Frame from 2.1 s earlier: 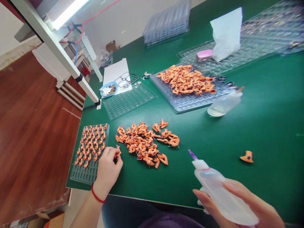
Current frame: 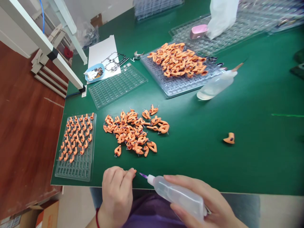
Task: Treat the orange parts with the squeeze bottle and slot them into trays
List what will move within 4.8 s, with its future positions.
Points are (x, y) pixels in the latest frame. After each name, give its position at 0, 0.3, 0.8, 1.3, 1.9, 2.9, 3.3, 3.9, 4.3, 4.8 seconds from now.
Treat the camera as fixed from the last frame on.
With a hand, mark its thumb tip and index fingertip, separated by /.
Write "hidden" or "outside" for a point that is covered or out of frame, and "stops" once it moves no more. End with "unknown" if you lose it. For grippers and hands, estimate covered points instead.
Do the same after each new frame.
squeeze bottle with purple nozzle: (177, 196) (177, 197) (175, 184) (181, 191) (186, 206) (188, 198) (244, 181) (197, 178) (173, 186) (181, 185)
crumpled white tissue: hidden hidden (181, 216) (184, 224) hidden (163, 200) (199, 194) (183, 204) (177, 226) (175, 215)
small curved orange part: (134, 171) (134, 171) (154, 192) (161, 200) (164, 208) (155, 195) (147, 189) (151, 194) (152, 195) (152, 197)
left hand: (129, 173)/(134, 170) (129, 173)/(134, 170) (151, 190)/(154, 191) (159, 200)/(161, 201) (162, 205)/(165, 207) (147, 194)/(153, 196) (141, 188)/(148, 192) (143, 192)/(150, 196) (147, 197)/(154, 199) (150, 197)/(154, 199)
right hand: (174, 198)/(167, 181) (173, 198)/(167, 180) (165, 192)/(162, 171) (169, 198)/(167, 174) (170, 205)/(171, 191) (165, 193)/(188, 192) (192, 171)/(237, 162) (177, 179)/(194, 164) (161, 194)/(170, 175) (166, 189)/(175, 170)

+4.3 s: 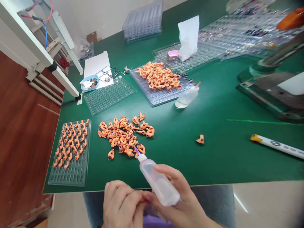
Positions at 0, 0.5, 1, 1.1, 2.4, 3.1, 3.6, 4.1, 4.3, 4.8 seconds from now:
squeeze bottle with purple nozzle: (159, 182) (166, 181) (172, 178) (169, 177) (176, 175) hidden hidden (157, 178) (155, 180) (158, 177)
crumpled white tissue: (162, 215) (161, 207) (165, 204) (165, 203) (166, 198) hidden hidden (152, 205) (157, 211) (162, 213)
small curved orange part: (142, 193) (143, 194) (143, 191) (143, 190) (118, 177) (95, 177) (99, 180) (129, 189) (141, 194) (146, 192)
left hand: (139, 195)/(145, 196) (141, 194)/(144, 195) (136, 191)/(142, 191) (136, 190)/(142, 191) (114, 180)/(116, 181) (93, 181)/(95, 178) (95, 187)/(99, 182) (124, 195)/(128, 193) (135, 199)/(140, 196) (143, 197)/(147, 196)
right hand: (150, 190)/(155, 171) (154, 186)/(160, 168) (159, 184)/(167, 165) (158, 182)/(165, 165) (158, 182)/(169, 162) unknown

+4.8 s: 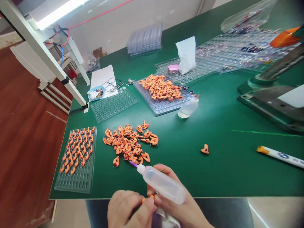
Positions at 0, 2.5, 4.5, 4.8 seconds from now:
squeeze bottle with purple nozzle: (163, 184) hidden (184, 169) (187, 165)
crumpled white tissue: (168, 220) hidden (177, 191) (179, 188)
small curved orange part: (151, 198) (77, 175) (81, 167) (81, 167)
left hand: (148, 203)/(153, 201) (77, 178)/(76, 177) (126, 186)/(129, 185) (122, 161)/(119, 160)

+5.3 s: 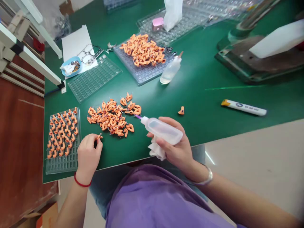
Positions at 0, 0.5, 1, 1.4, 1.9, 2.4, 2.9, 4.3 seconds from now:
squeeze bottle with purple nozzle: (163, 131) (150, 146) (150, 152) (146, 155) (145, 155) (149, 148) (148, 154) (150, 162)
crumpled white tissue: (157, 150) (148, 163) (149, 166) (147, 169) (148, 169) (148, 165) (148, 175) (150, 179)
small curved orange part: (99, 136) (106, 143) (114, 151) (114, 150) (115, 150) (120, 153) (132, 164) (134, 167)
left hand: (97, 138)/(100, 139) (99, 146)/(102, 144) (110, 153)/(114, 150) (112, 152)/(115, 150) (112, 152)/(116, 151) (119, 155)/(121, 154) (134, 166)/(133, 164) (134, 169)/(135, 168)
right hand: (155, 139)/(160, 122) (146, 152)/(143, 135) (144, 157)/(141, 142) (141, 159)/(136, 147) (140, 159)/(136, 147) (141, 159)/(140, 140) (140, 162)/(141, 144) (140, 169)/(138, 152)

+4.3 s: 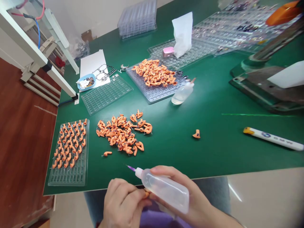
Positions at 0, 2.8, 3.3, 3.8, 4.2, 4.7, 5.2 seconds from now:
squeeze bottle with purple nozzle: (164, 189) hidden hidden (194, 177) (170, 185) (164, 186) (164, 185)
crumpled white tissue: (165, 210) hidden hidden (173, 183) (161, 198) (159, 199) (159, 200)
small curved orange part: (147, 193) (78, 161) (80, 159) (83, 158) stops
small curved orange part: (107, 153) (107, 153) (107, 153) (111, 161) (126, 168) stops
left hand: (145, 193)/(147, 193) (78, 167)/(81, 164) (92, 160)/(94, 159) (109, 162)/(113, 161) (123, 173)/(126, 168) stops

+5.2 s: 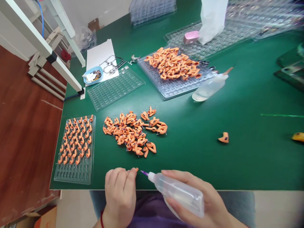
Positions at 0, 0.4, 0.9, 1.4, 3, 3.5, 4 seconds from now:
squeeze bottle with purple nozzle: (179, 193) (181, 194) (181, 190) (186, 197) hidden hidden (206, 176)
crumpled white tissue: (172, 208) (174, 209) (174, 211) (179, 219) hidden hidden (186, 187)
small curved orange part: (136, 170) (135, 169) (155, 193) (160, 198) (59, 177) hidden hidden
left hand: (131, 175)/(136, 170) (132, 174)/(135, 170) (148, 191)/(154, 192) (152, 196)/(159, 197) (58, 183)/(63, 180) (81, 172)/(86, 167) (115, 158)/(120, 154)

